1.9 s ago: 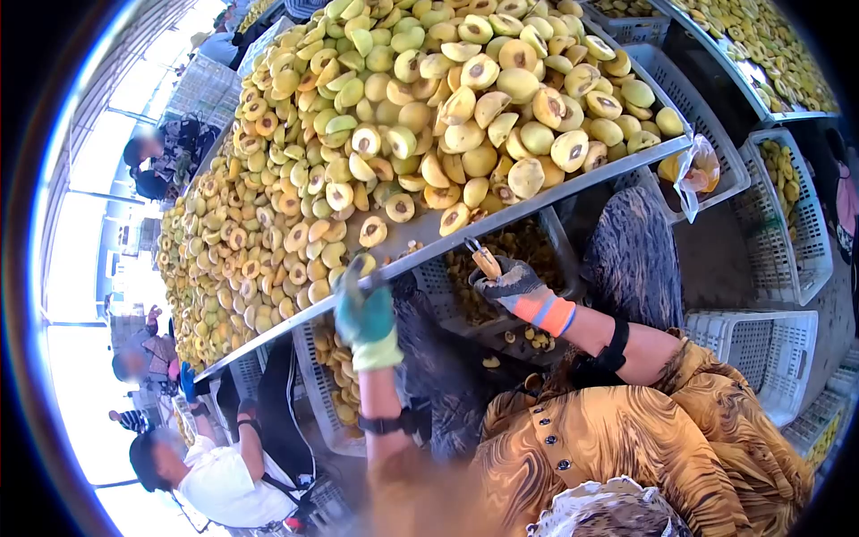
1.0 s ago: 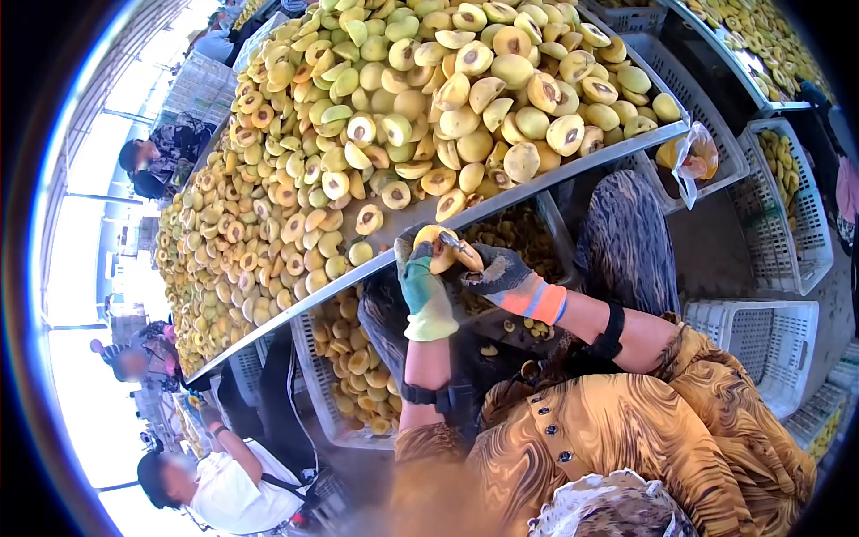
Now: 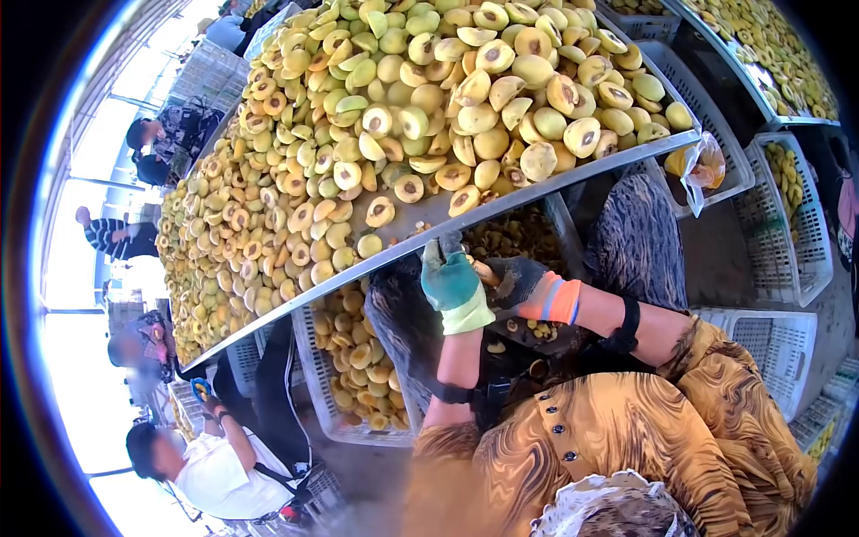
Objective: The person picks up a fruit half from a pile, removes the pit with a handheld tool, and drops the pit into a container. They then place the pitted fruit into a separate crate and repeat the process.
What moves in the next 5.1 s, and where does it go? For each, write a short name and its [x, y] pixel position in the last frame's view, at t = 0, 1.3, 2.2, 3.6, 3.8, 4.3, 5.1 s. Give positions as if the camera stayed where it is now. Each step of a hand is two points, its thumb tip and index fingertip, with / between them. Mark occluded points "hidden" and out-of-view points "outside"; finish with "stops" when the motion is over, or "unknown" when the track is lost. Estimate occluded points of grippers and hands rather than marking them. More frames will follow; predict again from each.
wooden-handled pitting tool: [482, 270] [496, 243] [498, 229] [490, 277] [489, 280] [479, 294] [486, 252]
yellow-green peach half: [412, 122] [410, 115] [469, 239] [457, 260] [460, 264] hidden hidden
left hand: [449, 236]/[454, 236] [446, 122]/[397, 111] [451, 247]/[439, 212] [468, 242]/[462, 239] [472, 245]/[467, 241] [465, 256]/[470, 253] [350, 325]/[331, 321]
right hand: [484, 288]/[475, 275] [485, 274]/[483, 265] [484, 249]/[481, 251] [488, 303]/[490, 300] [485, 307]/[497, 310] [489, 325]/[487, 339] [477, 277]/[479, 280]

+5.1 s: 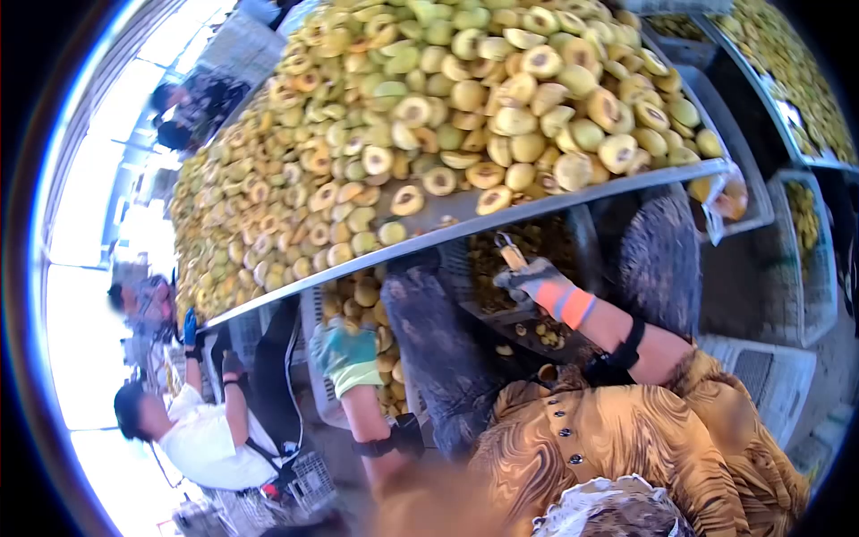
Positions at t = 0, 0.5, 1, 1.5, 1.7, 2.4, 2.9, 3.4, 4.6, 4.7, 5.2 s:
wooden-handled pitting tool: [511, 254] [512, 254] [510, 255] [508, 262] [503, 272] [509, 316] [509, 256] [514, 255] [512, 257] [514, 258] [502, 279]
yellow peach half: [407, 200] [409, 210] [412, 223] [482, 259] [484, 267] [482, 321] hidden hidden hidden hidden hidden
yellow peach half: [413, 111] [413, 111] [413, 111] [413, 111] [413, 111] [413, 111] [413, 111] [413, 111] [484, 251] [486, 251] [487, 259]
left hand: [366, 311]/[347, 305] [414, 193]/[401, 189] [435, 214]/[419, 202] [463, 242]/[469, 233] [467, 248]/[472, 244] [470, 282]/[494, 286] [369, 317]/[344, 317] [417, 138]/[380, 123] [467, 248]/[463, 227] [473, 248]/[467, 227] [478, 254]/[480, 239]
right hand: [500, 278]/[502, 281] [502, 282]/[503, 276] [503, 282]/[496, 262] [500, 286]/[492, 270] [497, 293]/[491, 279] [517, 331]/[509, 337] [502, 285]/[500, 279] [503, 282]/[504, 277] [508, 286]/[499, 261] [509, 284]/[501, 261] [503, 309]/[501, 306]

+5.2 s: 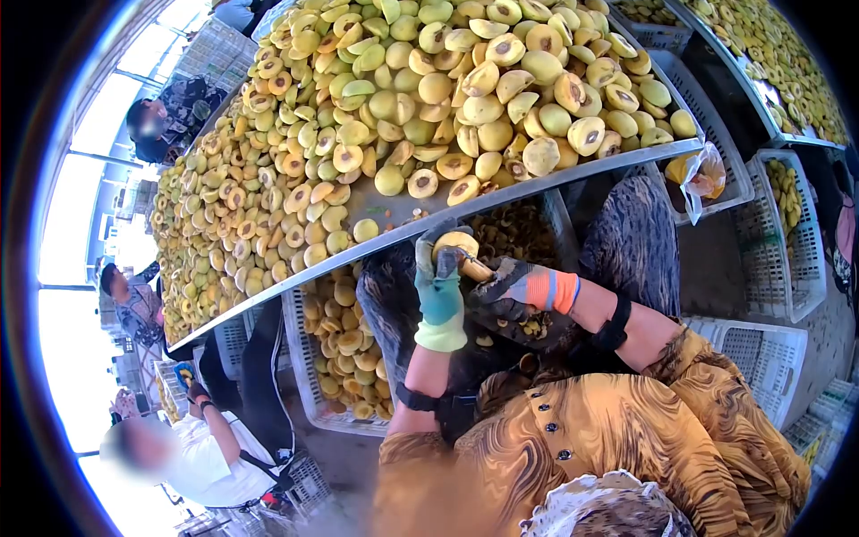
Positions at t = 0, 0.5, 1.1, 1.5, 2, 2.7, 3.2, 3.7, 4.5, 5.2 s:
wooden-handled pitting tool: [474, 268] [494, 236] [479, 256] [479, 250] [482, 248] [480, 278] [486, 294] [487, 315] [490, 245] [473, 259]
yellow peach half: [455, 248] [419, 255] hidden hidden hidden hidden hidden hidden hidden hidden
yellow-green peach half: [389, 180] [389, 180] [389, 180] [378, 198] [448, 242] hidden hidden hidden [429, 254] hidden
left hand: [445, 243]/[449, 229] [399, 249]/[397, 237] [389, 191]/[363, 179] [373, 195]/[377, 180] [423, 233]/[430, 219] [433, 263]/[427, 266] [460, 261]/[455, 260] [468, 287]/[465, 280] [402, 238]/[418, 224] [364, 212]/[351, 201]
right hand: [476, 299]/[474, 296] [485, 265]/[493, 268] [477, 281]/[469, 263] [474, 274]/[464, 258] [470, 273]/[468, 258] [479, 303]/[471, 292] [501, 309]/[497, 312] [500, 338]/[484, 336] [481, 276]/[483, 277] [468, 282]/[469, 276]

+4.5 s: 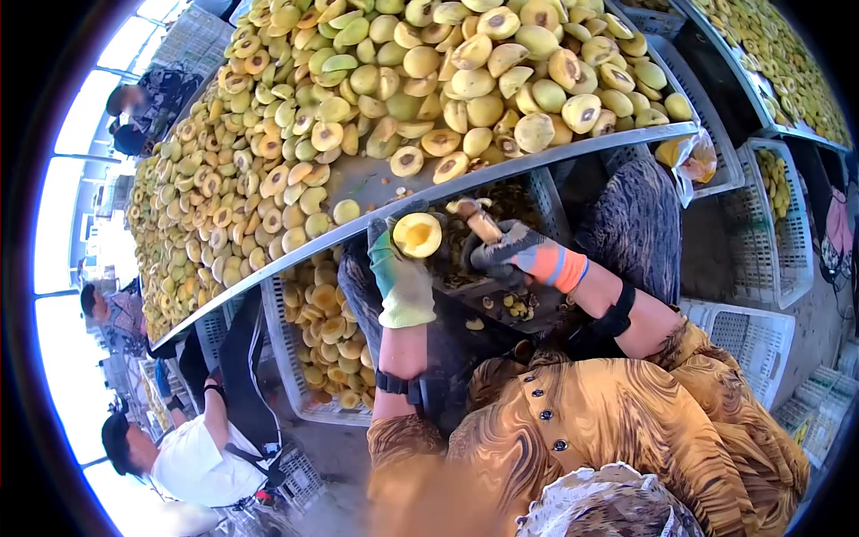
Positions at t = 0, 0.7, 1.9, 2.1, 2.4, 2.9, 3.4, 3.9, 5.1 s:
wooden-handled pitting tool: [482, 224] [462, 240] [514, 185] [503, 195] [504, 193] [486, 224] [474, 244] [474, 244] [486, 248]
yellow peach half: hidden hidden hidden hidden [383, 152] [470, 272] [434, 254] [453, 242] hidden
left hand: [387, 218]/[404, 203] [345, 191]/[331, 180] [395, 143]/[371, 141] [407, 153]/[384, 131] [409, 162]/[388, 134] [446, 242]/[462, 234] [409, 238]/[437, 234] [444, 216]/[448, 226] [451, 241]/[438, 233]
right hand: [474, 258]/[475, 258] [458, 264]/[458, 258] [495, 207]/[486, 200] [487, 221]/[481, 210] [489, 218]/[484, 205] [477, 252]/[468, 230] [475, 266]/[472, 252] [464, 270]/[464, 255] [482, 275]/[471, 262]

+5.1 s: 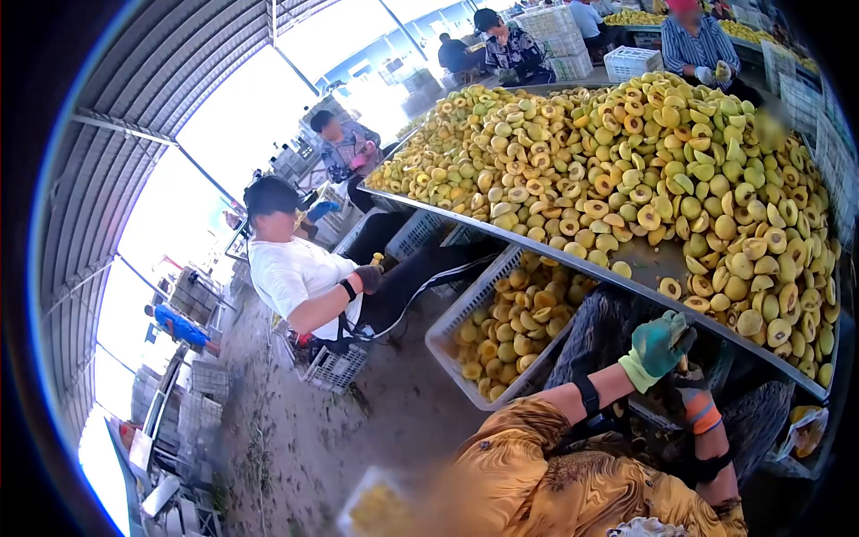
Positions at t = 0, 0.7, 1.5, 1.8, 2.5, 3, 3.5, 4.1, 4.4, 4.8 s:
wooden-handled pitting tool: [682, 362] [677, 360] [675, 367] [703, 342] [693, 345] [681, 346] [672, 353] [679, 364] [674, 360] [680, 347]
yellow peach half: hidden hidden [676, 352] [610, 296] hidden hidden hidden hidden hidden hidden
yellow peach half: [670, 287] [670, 287] [670, 287] [670, 287] [678, 284] [675, 326] [680, 332] [677, 340] [675, 344] [672, 335]
left hand: [689, 331]/[687, 321] [692, 328]/[693, 328] [681, 328]/[688, 343] [618, 287]/[615, 278] [685, 290]/[680, 270] [683, 310]/[687, 309] [688, 320]/[686, 319] [694, 335]/[691, 332] [693, 323]/[693, 341] [668, 310]/[667, 307]
right hand: [667, 374]/[666, 364] [664, 376]/[665, 365] [670, 386]/[658, 394] [693, 348]/[682, 355] [679, 355]/[680, 349] [669, 356]/[672, 345] [658, 363]/[660, 353] [667, 377]/[662, 369] [670, 378]/[659, 384] [675, 362]/[665, 366]

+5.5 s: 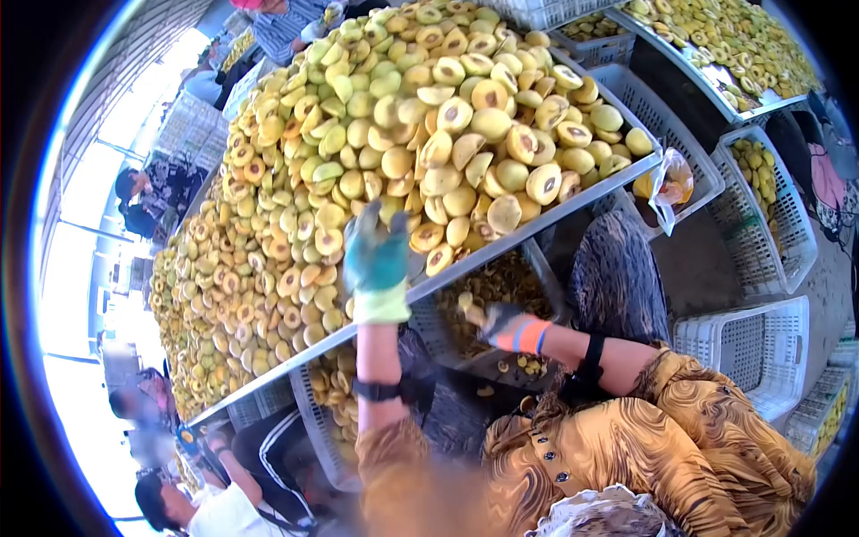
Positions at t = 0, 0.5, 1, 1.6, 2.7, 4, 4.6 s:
wooden-handled pitting tool: [472, 313] [494, 272] [499, 267] [490, 279] [468, 327] [469, 368] [461, 369]
yellow peach half: hidden hidden [475, 230] [458, 291] [444, 332] [449, 368] hidden
left hand: [403, 220]/[376, 204] [412, 218]/[413, 198] [468, 242]/[456, 218] [459, 293]/[431, 280] [441, 317]/[437, 308] [450, 345]/[460, 341] [438, 344]/[441, 334]
right hand: [478, 334]/[471, 323] [474, 295]/[479, 297] [479, 285]/[484, 293] [470, 295]/[469, 291] [467, 352]/[465, 342] [487, 378]/[495, 375] [472, 394]/[469, 402]

